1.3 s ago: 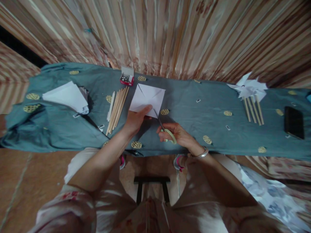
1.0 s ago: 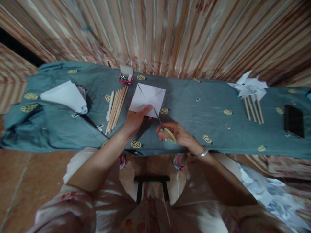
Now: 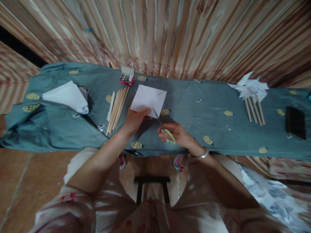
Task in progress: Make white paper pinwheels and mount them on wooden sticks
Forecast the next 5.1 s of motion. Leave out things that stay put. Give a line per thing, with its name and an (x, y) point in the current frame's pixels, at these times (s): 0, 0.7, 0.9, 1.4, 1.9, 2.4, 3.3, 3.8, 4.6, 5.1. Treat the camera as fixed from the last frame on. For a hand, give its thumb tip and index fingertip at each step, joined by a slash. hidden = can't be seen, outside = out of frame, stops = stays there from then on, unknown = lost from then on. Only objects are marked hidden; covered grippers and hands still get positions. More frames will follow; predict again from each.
white paper square with diagonal cuts: (149, 102) (151, 103) (152, 104) (153, 105) (153, 104) (154, 104) (172, 123) stops
scissors with light green handles: (163, 128) (163, 127) (163, 127) (163, 127) (163, 127) (163, 128) (191, 121) (192, 122) hidden hidden
left hand: (152, 109)/(148, 106) (155, 111)/(151, 108) (155, 112)/(151, 109) (156, 113)/(152, 110) (156, 113)/(152, 109) (156, 112)/(152, 109) (163, 125)/(161, 116) (162, 130)/(165, 129) (159, 130)/(162, 128) (147, 117)/(149, 108)
right hand: (155, 137)/(159, 136) (156, 137)/(159, 135) (156, 136)/(159, 135) (155, 135)/(159, 134) (155, 135)/(159, 135) (155, 136)/(159, 136) (194, 124)/(195, 120) (191, 118)/(190, 117) (181, 120)/(180, 116) (189, 114)/(186, 109)

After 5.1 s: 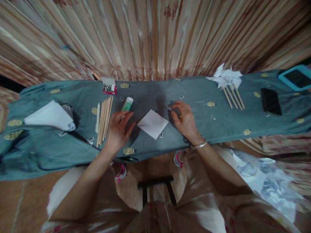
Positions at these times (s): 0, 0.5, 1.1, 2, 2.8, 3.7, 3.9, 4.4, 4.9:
green and white glue stick: (127, 106) (127, 108) (149, 115) (164, 108) (159, 111) (155, 113) (154, 114) (157, 115) (160, 113)
white glue stick cap: hidden hidden (137, 126) (128, 120) stops
left hand: (134, 123)/(134, 114) (127, 116)/(125, 110) (143, 116)/(145, 128) (148, 131)/(152, 127) (155, 142)/(158, 131) (156, 142)/(158, 130) unknown
right hand: (173, 113)/(170, 109) (159, 110)/(155, 107) (145, 115)/(143, 115) (155, 114)/(162, 114) (151, 119)/(157, 116) (148, 122)/(154, 120) (149, 123)/(153, 121) (150, 125)/(157, 123) (153, 123)/(160, 121)

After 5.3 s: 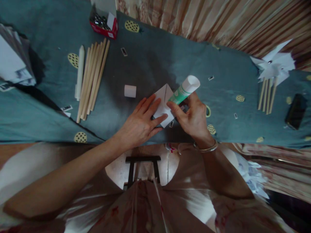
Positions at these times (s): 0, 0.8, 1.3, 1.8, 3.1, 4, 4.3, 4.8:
white paper square with diagonal cuts: (164, 106) (163, 106) (163, 106) (163, 106) (175, 112) stops
green and white glue stick: (183, 91) (178, 90) (175, 90) (177, 93) (187, 79) (169, 87) (167, 88) (155, 88)
white glue stick cap: (130, 91) (130, 91) (130, 91) (130, 91) (129, 90) (142, 94) (142, 95) (132, 96)
left hand: (160, 130)/(167, 117) (160, 129)/(167, 117) (160, 130)/(167, 117) (160, 129)/(166, 119) (131, 97)/(136, 81) (146, 101)/(146, 89) (147, 101)/(146, 88) (144, 97)/(143, 87)
right hand: (168, 102)/(176, 102) (164, 101)/(171, 97) (161, 102)/(170, 102) (163, 106)/(169, 102) (192, 70)/(179, 80) (176, 83)/(172, 85) (169, 86)/(168, 88) (162, 92)/(161, 90)

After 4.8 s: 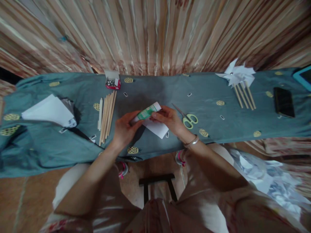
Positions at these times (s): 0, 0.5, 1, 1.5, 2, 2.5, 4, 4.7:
green and white glue stick: (148, 112) (132, 110) stops
white glue stick cap: (135, 120) (123, 118) stops
left hand: (143, 119)/(141, 113) (129, 116)/(126, 109) (156, 136)/(158, 133) (154, 135)/(158, 132) (160, 141)/(162, 140) (159, 141)/(163, 138) stops
right hand: (151, 114)/(153, 113) (169, 123)/(162, 122) (172, 126)/(166, 123) (171, 127)/(165, 124) (165, 137)/(163, 138) (164, 133)/(163, 135) (166, 132)/(160, 131) (167, 137)/(156, 132)

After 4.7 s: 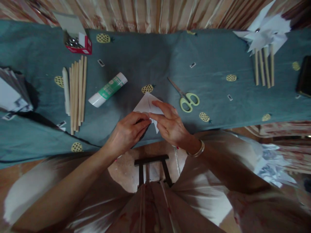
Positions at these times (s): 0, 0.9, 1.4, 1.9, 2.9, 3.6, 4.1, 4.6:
left hand: (149, 126)/(153, 123) (151, 129)/(153, 125) (149, 129)/(147, 129) (151, 135)/(160, 128) (151, 132)/(155, 127) stops
right hand: (158, 122)/(145, 117) (164, 117)/(155, 113) (164, 124)/(158, 121) (158, 121)/(158, 123) (157, 118)/(156, 120) (157, 119)/(154, 119) (156, 121)/(148, 121) (161, 119)/(151, 119)

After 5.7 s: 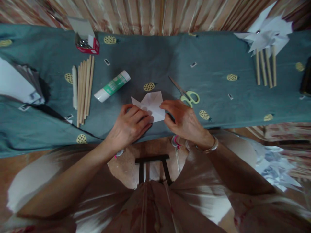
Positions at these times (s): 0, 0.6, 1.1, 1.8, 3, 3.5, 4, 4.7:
right hand: (168, 114)/(159, 113) (166, 120)/(159, 117) (162, 121)/(157, 122) (155, 116)/(159, 118) (155, 115)/(156, 117) (156, 115)/(155, 117) (156, 115)/(150, 116) (160, 117)/(150, 115)

